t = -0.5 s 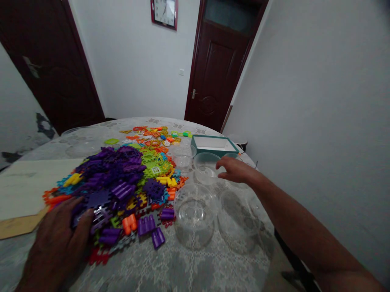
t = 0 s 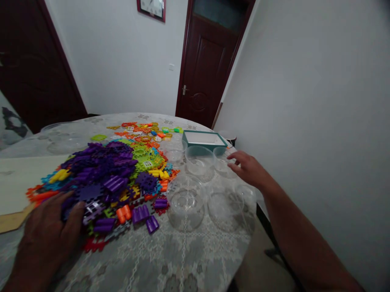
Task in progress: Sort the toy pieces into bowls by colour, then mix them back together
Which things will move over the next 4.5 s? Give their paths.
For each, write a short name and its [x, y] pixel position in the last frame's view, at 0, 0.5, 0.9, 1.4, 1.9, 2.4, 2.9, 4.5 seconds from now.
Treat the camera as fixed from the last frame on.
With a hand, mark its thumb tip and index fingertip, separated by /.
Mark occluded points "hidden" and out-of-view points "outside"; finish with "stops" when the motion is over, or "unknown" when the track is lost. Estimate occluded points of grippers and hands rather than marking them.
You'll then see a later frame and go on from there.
clear plastic bowl: [186, 208] [186, 208] [193, 204] [193, 197] [195, 194] stops
clear plastic bowl: [227, 209] [227, 209] [227, 209] [227, 209] [221, 189] stops
clear plastic bowl: [249, 200] [254, 194] [249, 185] stops
left hand: [81, 204]/[75, 193] [152, 232]/[145, 202] [187, 211]/[187, 198] [187, 199]/[188, 188] [186, 199]/[188, 187] [190, 200]/[193, 187] [177, 211]/[180, 193] [147, 153]/[142, 146]
right hand: [230, 165]/[227, 160] [261, 207]/[271, 195] [250, 191]/[262, 182] [249, 214]/[248, 212] [220, 207]/[216, 196] [222, 204]/[217, 202] [255, 200]/[252, 197] [151, 233]/[138, 229]

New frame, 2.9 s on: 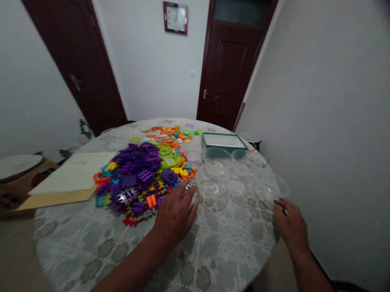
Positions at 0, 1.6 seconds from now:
left hand: [192, 204]/[196, 189] [169, 152]/[165, 146]
right hand: [276, 206]/[273, 203] [171, 221]/[161, 215]

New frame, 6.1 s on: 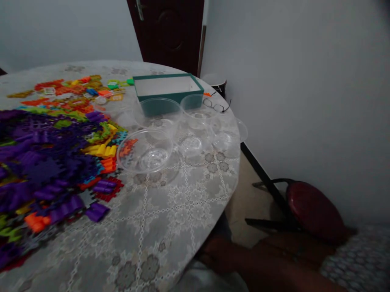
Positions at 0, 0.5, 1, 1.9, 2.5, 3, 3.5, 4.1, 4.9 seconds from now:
black smartphone: hidden hidden [90, 150] [4, 172] [34, 183] [51, 174] [60, 169] [69, 162] [22, 165]

